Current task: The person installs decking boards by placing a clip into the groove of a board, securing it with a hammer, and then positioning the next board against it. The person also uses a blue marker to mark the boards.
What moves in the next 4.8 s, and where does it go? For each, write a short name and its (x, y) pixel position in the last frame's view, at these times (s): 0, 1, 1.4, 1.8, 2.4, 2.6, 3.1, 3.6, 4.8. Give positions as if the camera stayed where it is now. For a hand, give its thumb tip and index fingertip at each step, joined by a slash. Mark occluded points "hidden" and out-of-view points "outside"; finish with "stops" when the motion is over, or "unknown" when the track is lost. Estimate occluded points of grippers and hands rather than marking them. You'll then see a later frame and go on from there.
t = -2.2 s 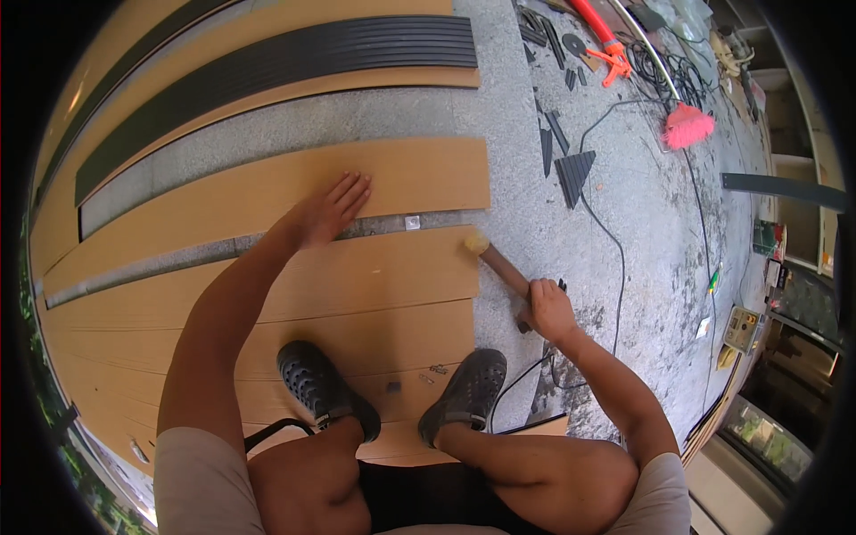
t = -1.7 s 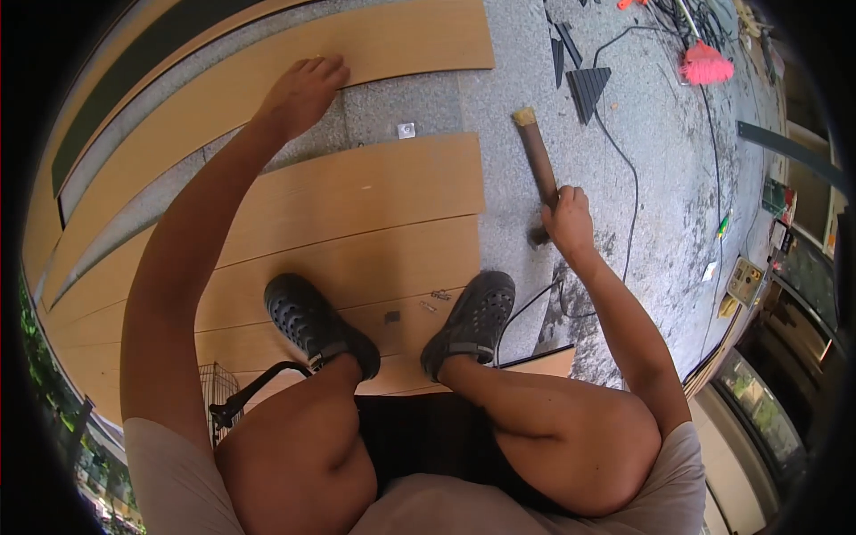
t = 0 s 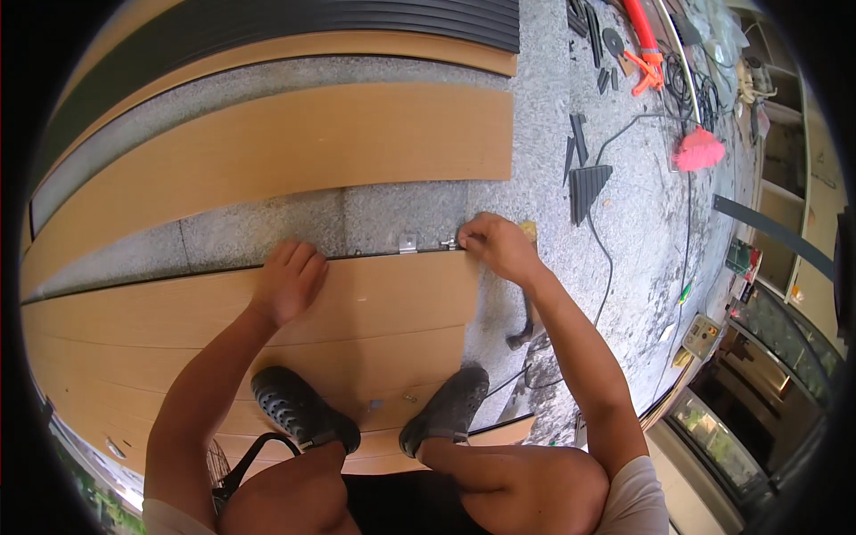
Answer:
small metal decking clip: (449, 243) (448, 235) (440, 245) (430, 242) (441, 228) (438, 226) (355, 237) (450, 223) (343, 251)
left hand: (324, 267)/(321, 260) (318, 266)/(321, 259) (321, 268)/(322, 259) (321, 266)/(320, 259) (325, 257)/(319, 254) (325, 246)/(319, 243) (316, 257)/(313, 257) (311, 255)/(302, 260) (300, 257)/(299, 253)
right hand: (470, 241)/(467, 239) (470, 233)/(469, 231) (457, 240)/(457, 240) (451, 236)/(451, 234) (452, 234)/(456, 232) (451, 234)/(456, 231) (374, 236)/(376, 234) (454, 230)/(455, 229) (360, 247)/(362, 246)

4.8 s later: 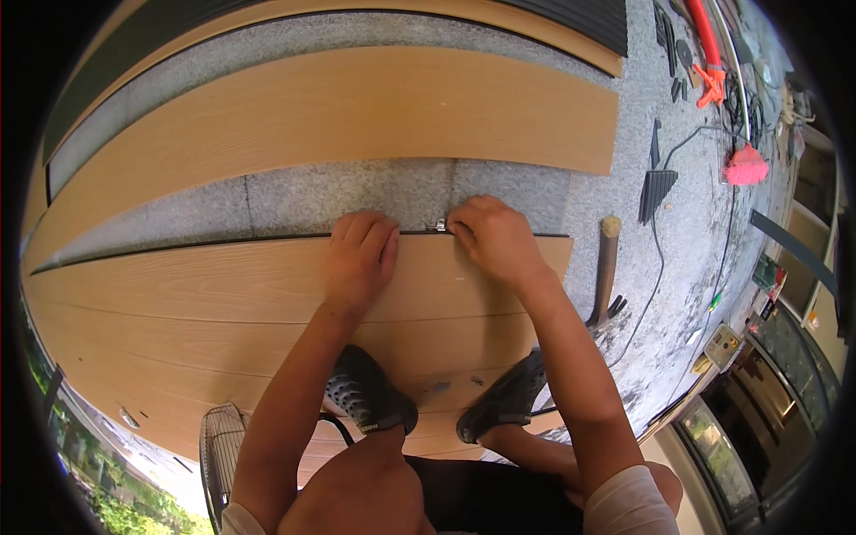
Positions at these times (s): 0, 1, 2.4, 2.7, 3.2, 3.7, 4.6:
left hand: (392, 229)/(392, 225) (428, 224)/(429, 223) (419, 235)/(434, 225) (418, 235)/(431, 224) (416, 236)/(432, 225) (410, 236)/(428, 223) (416, 232)/(429, 224)
right hand: (459, 224)/(460, 222) (464, 223)/(461, 223) (478, 231)/(463, 226) (477, 229)/(464, 225) (478, 229)/(465, 227) (477, 231)/(468, 228) (466, 227)/(462, 226)

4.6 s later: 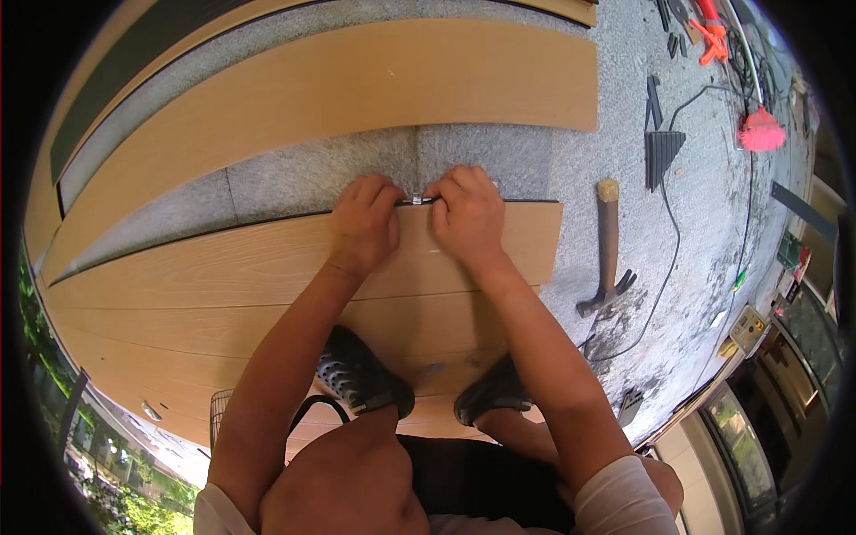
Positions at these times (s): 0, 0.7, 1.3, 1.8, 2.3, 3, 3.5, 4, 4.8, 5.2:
claw hammer with wooden handle: (607, 247) (604, 238) (659, 292) (578, 232) (539, 177) (523, 160) (517, 158) (495, 154) (509, 160) (514, 170)
left hand: (389, 208)/(399, 197) (389, 199)/(399, 188) (344, 174)/(344, 137) (355, 172)/(336, 131) (366, 158)/(338, 114) stops
right hand: (441, 198)/(436, 198) (628, 241)/(614, 246) (669, 273)/(666, 259) (558, 202)/(564, 201) (513, 172)/(520, 154) (500, 164)/(500, 146) (492, 155)/(492, 143) (467, 157)/(469, 144) (487, 163)/(493, 144) (480, 159)/(488, 147)

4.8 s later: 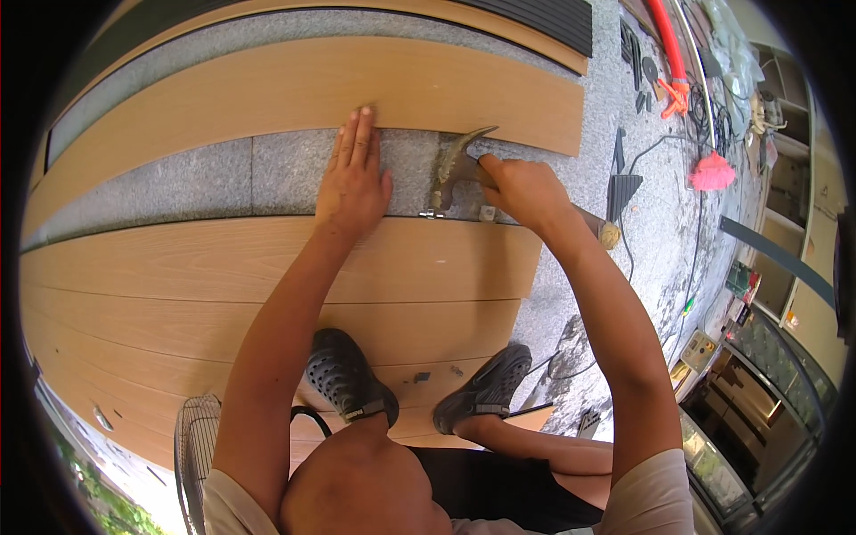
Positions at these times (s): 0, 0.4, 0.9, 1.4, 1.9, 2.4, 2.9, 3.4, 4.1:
claw hammer with wooden handle: (515, 187) (525, 195) (487, 157) (490, 165) (497, 174) (524, 194) (546, 206) (565, 306) (566, 296)
left hand: (387, 166)/(372, 127) (375, 165)/(374, 133) (363, 164)/(370, 134) (361, 159)/(372, 133) (358, 163)/(369, 135) (361, 164)/(369, 136) (364, 163)/(372, 137) (385, 198)/(401, 184) (406, 219)/(418, 207)
right hand: (491, 190)/(497, 175) (490, 184)/(498, 176) (441, 171)/(438, 172) (447, 172)/(443, 173) (455, 176)/(449, 174) (499, 193)/(499, 178) (530, 206)/(540, 196) (562, 271)/(564, 281) (490, 232)/(486, 224)

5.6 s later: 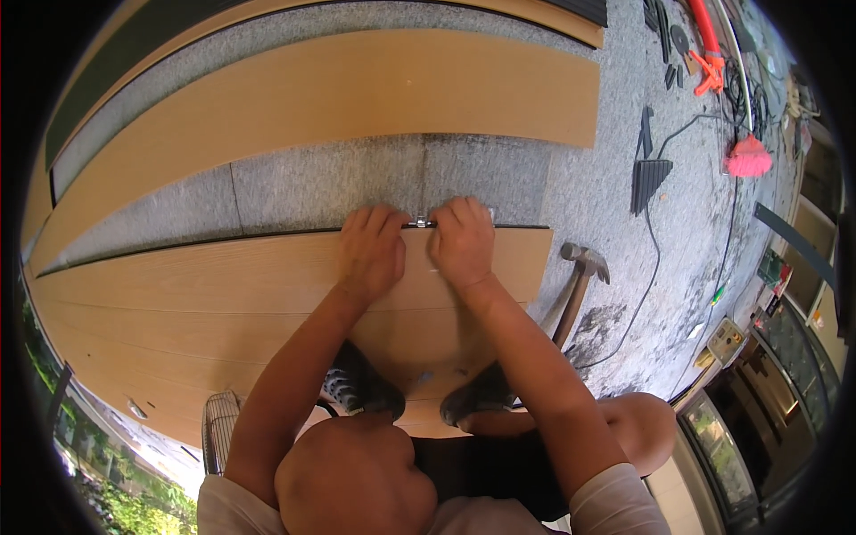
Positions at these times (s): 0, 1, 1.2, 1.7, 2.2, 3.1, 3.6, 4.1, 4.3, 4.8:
long tan decking board: (314, 91) (314, 91) (314, 91) (314, 91) (205, 113) (295, 141) (307, 150) (255, 159) (210, 164) (172, 170)
left hand: (395, 237)/(406, 221) (390, 230)/(407, 217) (386, 229)/(399, 219) (380, 230)/(390, 219) (341, 128)/(334, 101) (272, 155)/(245, 117) (275, 170)/(247, 125) (283, 165)/(249, 127) (300, 168)/(263, 123) (279, 148)/(250, 122)
right hand: (443, 223)/(437, 221) (436, 222)/(434, 222) (426, 231)/(429, 233) (414, 243)/(418, 245) (493, 189)/(486, 183) (555, 165)/(586, 172) (555, 179)/(580, 185) (560, 170)/(577, 183) (570, 166)/(579, 171) (567, 159)/(575, 165)

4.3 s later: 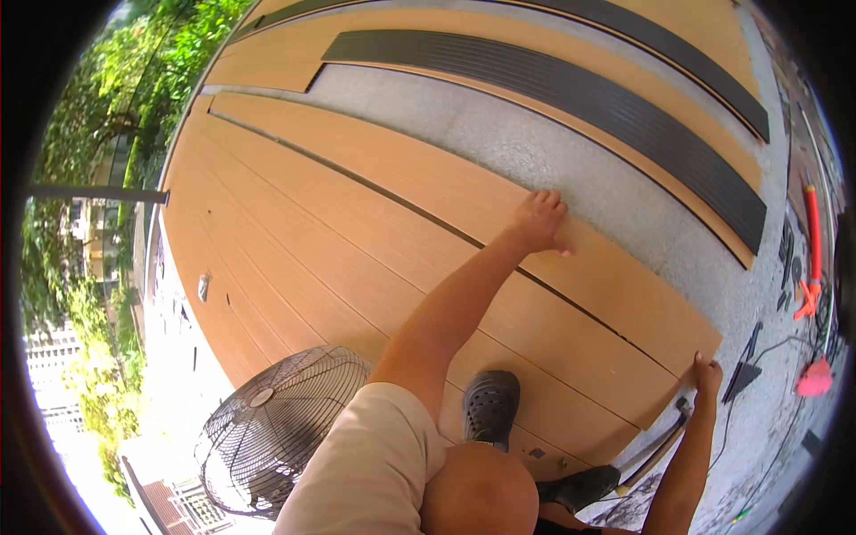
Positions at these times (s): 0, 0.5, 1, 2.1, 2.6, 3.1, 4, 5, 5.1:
long tan decking board: (468, 198) (429, 175) (456, 181) (467, 185) (463, 176) (507, 192) (517, 186) (492, 188) (493, 187)
left hand: (571, 256)/(565, 210) (562, 233)/(554, 201) (549, 245)/(543, 215) (533, 253)/(539, 223) (534, 248)/(539, 221) (529, 241)/(539, 214) (540, 245)/(547, 219) (526, 243)/(535, 218) (523, 243)/(532, 218)
right hand: (702, 356)/(704, 364) (703, 349)/(704, 357) (710, 347)/(710, 357) (719, 338)/(720, 348) (719, 329)/(719, 340) (717, 330)/(719, 347) (721, 334)/(722, 345) (714, 327)/(717, 336) (712, 326)/(716, 336)

